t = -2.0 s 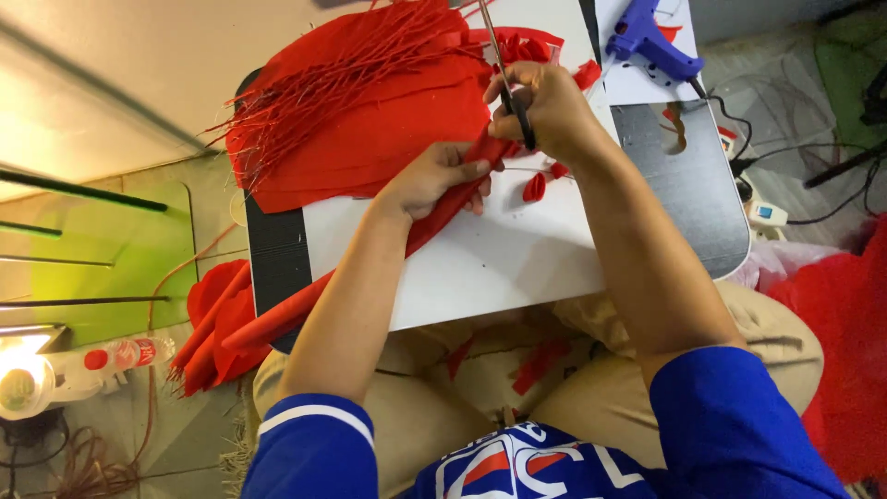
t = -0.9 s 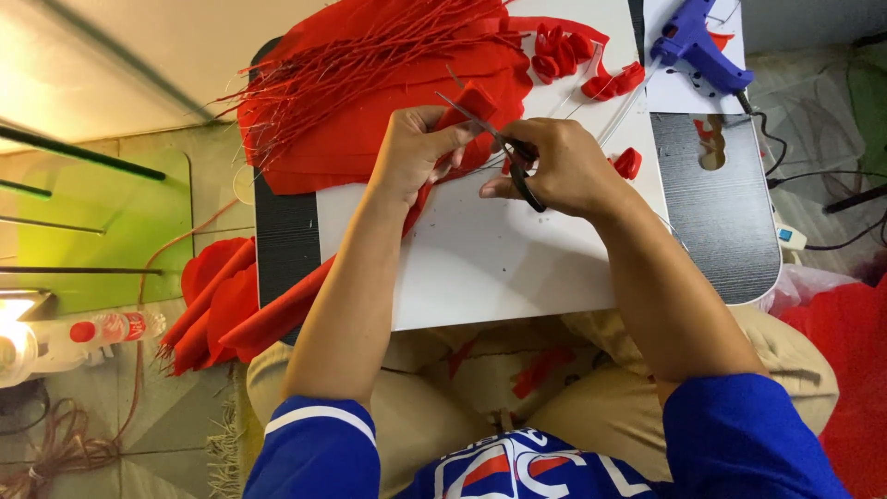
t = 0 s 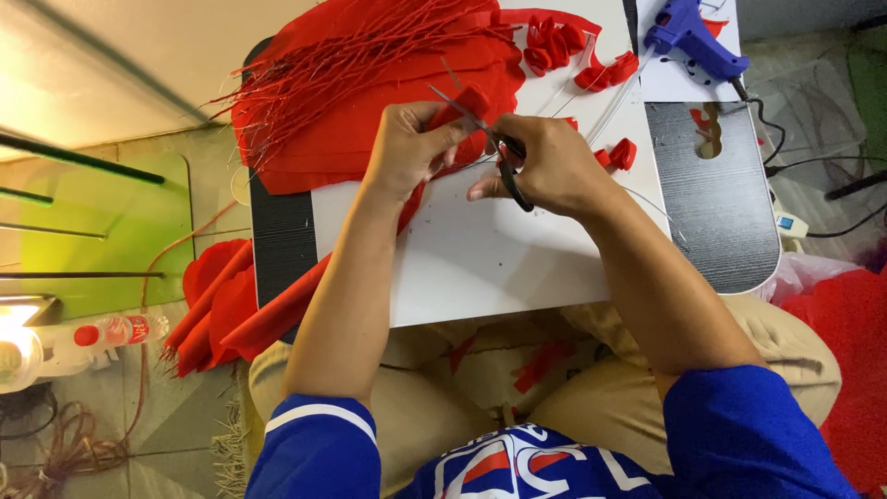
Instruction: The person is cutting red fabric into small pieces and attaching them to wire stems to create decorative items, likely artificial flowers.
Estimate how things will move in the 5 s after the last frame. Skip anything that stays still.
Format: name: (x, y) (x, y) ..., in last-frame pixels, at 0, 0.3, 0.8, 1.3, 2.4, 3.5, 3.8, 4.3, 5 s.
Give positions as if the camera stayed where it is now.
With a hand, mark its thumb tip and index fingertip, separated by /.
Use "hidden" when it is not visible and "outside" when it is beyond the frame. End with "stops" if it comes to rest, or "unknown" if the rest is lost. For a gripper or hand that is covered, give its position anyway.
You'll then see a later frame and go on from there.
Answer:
black-handled scissors: (493, 143) (492, 145) (492, 148) (493, 135) (491, 138) (533, 93) (541, 85) (502, 136) (501, 141)
left hand: (472, 124)/(463, 134) (468, 129)/(458, 135) (480, 138)/(470, 144) (483, 141)/(469, 149) (484, 135)/(468, 147) (499, 172)/(491, 172) (492, 153)/(489, 153) (445, 101)/(449, 106) (459, 117)/(465, 112)
right hand: (467, 196)/(492, 154) (466, 191)/(489, 154) (464, 196)/(490, 151) (462, 195)/(487, 156) (479, 163)/(495, 156) (504, 138)/(512, 100) (508, 137)/(513, 96) (481, 186)/(496, 148) (478, 188)/(496, 155)

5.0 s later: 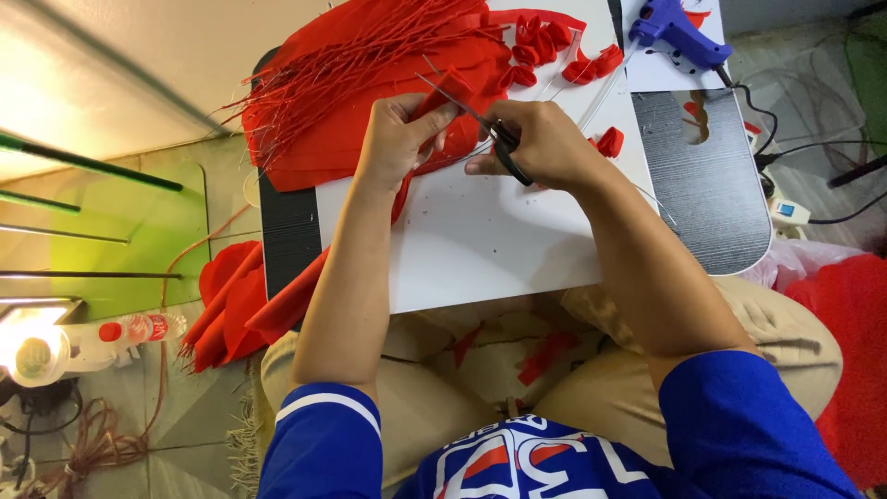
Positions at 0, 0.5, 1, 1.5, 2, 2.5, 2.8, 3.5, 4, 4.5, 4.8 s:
black-handled scissors: (491, 132) (485, 132) (482, 133) (481, 136) (484, 138) (483, 141) (484, 144) (527, 85) (535, 82) (548, 71) (557, 67)
long rolled red fabric strip: (398, 208) (401, 214) (403, 217) (402, 218) (403, 218) (401, 216) (399, 212) (406, 214) (415, 215) (392, 203) (337, 219)
left hand: (450, 109)/(456, 105) (455, 118)/(455, 118) (465, 126)/(457, 132) (470, 129)/(454, 139) (476, 137)/(463, 145) (472, 141)/(458, 148) (468, 140)/(459, 148) (474, 135)/(479, 144) (496, 163)/(495, 161) (453, 122)/(449, 112) (403, 122)/(399, 120)
right hand: (470, 177)/(488, 145) (463, 181)/(487, 147) (456, 186)/(483, 148) (456, 179)/(481, 145) (454, 187)/(483, 155) (463, 183)/(484, 156) (461, 178)/(489, 158) (490, 131)/(495, 95) (511, 130)/(509, 94) (516, 100)/(517, 70) (516, 88)/(537, 59)

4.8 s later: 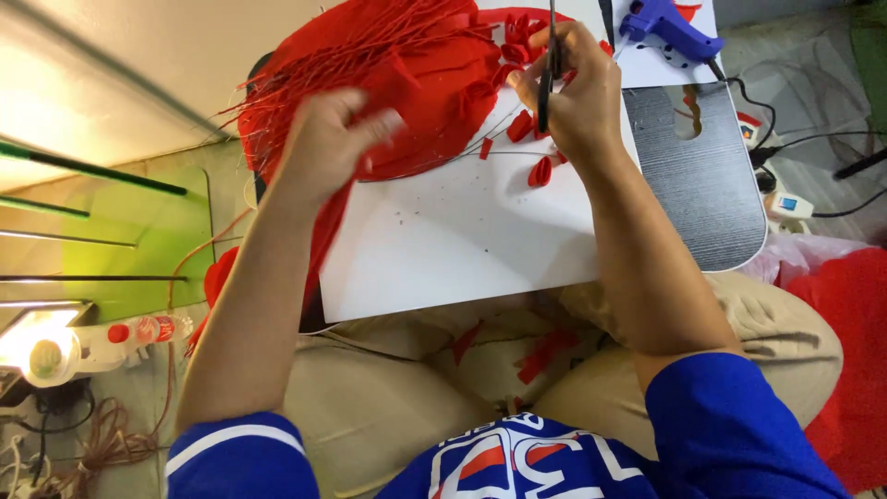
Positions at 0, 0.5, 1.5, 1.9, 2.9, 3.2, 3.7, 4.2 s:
black-handled scissors: (550, 61) (467, 140) (516, 85) (551, 68) (536, 78) (534, 79) (520, 84) (541, 80)
long rolled red fabric strip: (331, 219) (356, 249) (421, 246) (457, 241) (435, 243) (434, 245) (420, 251) (436, 242)
left hand: (395, 120)/(392, 118) (423, 159)/(426, 153) (479, 153)/(484, 148) (503, 180)/(516, 170) (491, 144)/(512, 152) (491, 168)/(513, 147) (485, 145)/(502, 156) (493, 153)/(505, 161)
right hand: (509, 84)/(530, 53) (448, 190)/(461, 155) (486, 126)/(492, 92) (512, 102)/(523, 71) (505, 123)/(508, 85) (511, 127)/(510, 89) (503, 132)/(499, 95) (518, 119)/(515, 82)

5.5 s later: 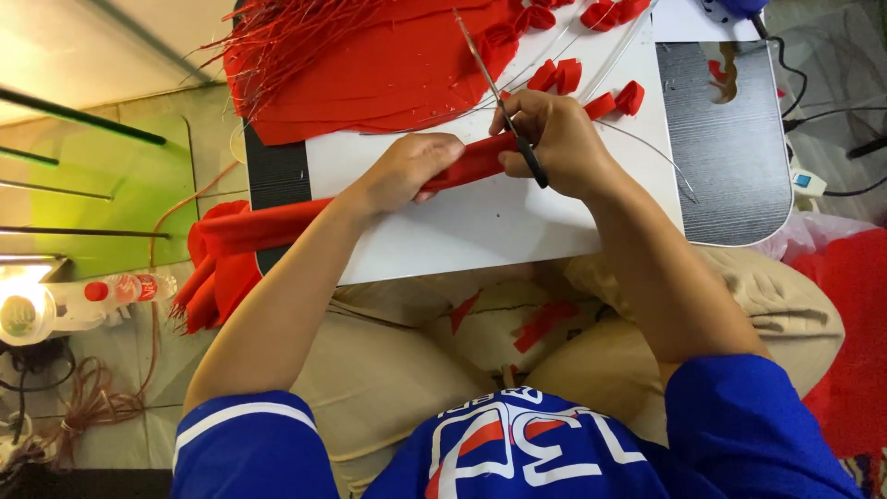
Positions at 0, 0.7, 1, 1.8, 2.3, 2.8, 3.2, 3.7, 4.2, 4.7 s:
black-handled scissors: (509, 119) (490, 135) (507, 119) (547, 212) (558, 205) (564, 120) (560, 118) (546, 198) (524, 188) (522, 177)
long rolled red fabric strip: (322, 215) (386, 219) (405, 220) (399, 222) (401, 222) (400, 226) (402, 226) (399, 221) stops
left hand: (442, 169)/(471, 166) (449, 192)/(484, 141) (487, 146)/(489, 118) (493, 158)/(498, 154) (494, 157)/(502, 156) (487, 169)/(503, 175) (497, 183)/(510, 174) (492, 146)/(498, 154) (498, 159)/(502, 158) (496, 146)/(501, 144)
right hand: (507, 166)/(494, 132) (501, 175)/(490, 138) (504, 163)/(498, 124) (524, 257)/(539, 229) (534, 245)/(544, 214) (506, 171)/(534, 131) (508, 165)/(536, 129) (508, 236)/(538, 203) (489, 226)/(518, 205) (490, 209)/(520, 201)

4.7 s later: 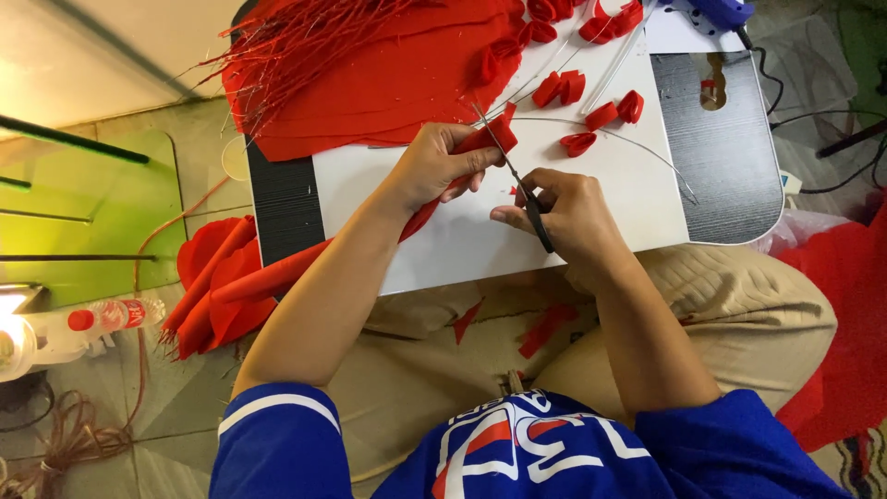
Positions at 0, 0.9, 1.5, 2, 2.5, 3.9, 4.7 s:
black-handled scissors: (521, 186) (515, 188) (518, 187) (536, 132) (551, 184) (518, 197) (513, 197)
left hand: (496, 156)/(500, 155) (501, 175)/(502, 180) (507, 177)/(502, 184) (501, 187)/(503, 188) (493, 160)/(493, 161) (498, 181)/(499, 182) (501, 192)/(501, 191)
right hand: (492, 217)/(519, 209) (485, 227)/(514, 209) (488, 221)/(518, 208) (505, 180)/(518, 138) (518, 219)/(535, 179) (492, 240)/(520, 218) (484, 238)/(517, 208)

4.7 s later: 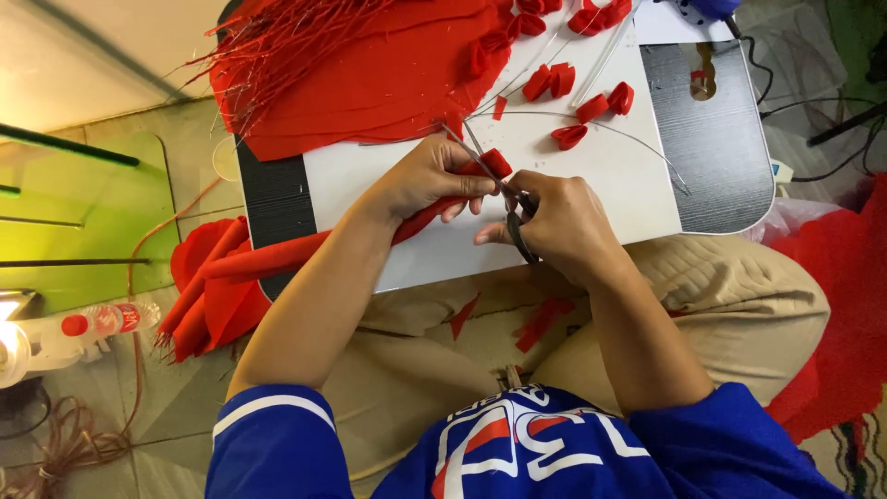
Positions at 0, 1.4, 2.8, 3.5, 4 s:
black-handled scissors: (504, 194) (493, 81) (495, 181) stops
long rolled red fabric strip: (401, 233) (388, 216) (390, 222) stops
left hand: (492, 189)/(492, 188) (476, 152)/(472, 160) (472, 164)/(474, 157) (477, 173)/(476, 169) (479, 181)/(482, 175)
right hand: (476, 236)/(508, 205) (480, 122)/(484, 87) (470, 226)/(499, 201) (460, 221)/(499, 203) (459, 226)/(498, 202)

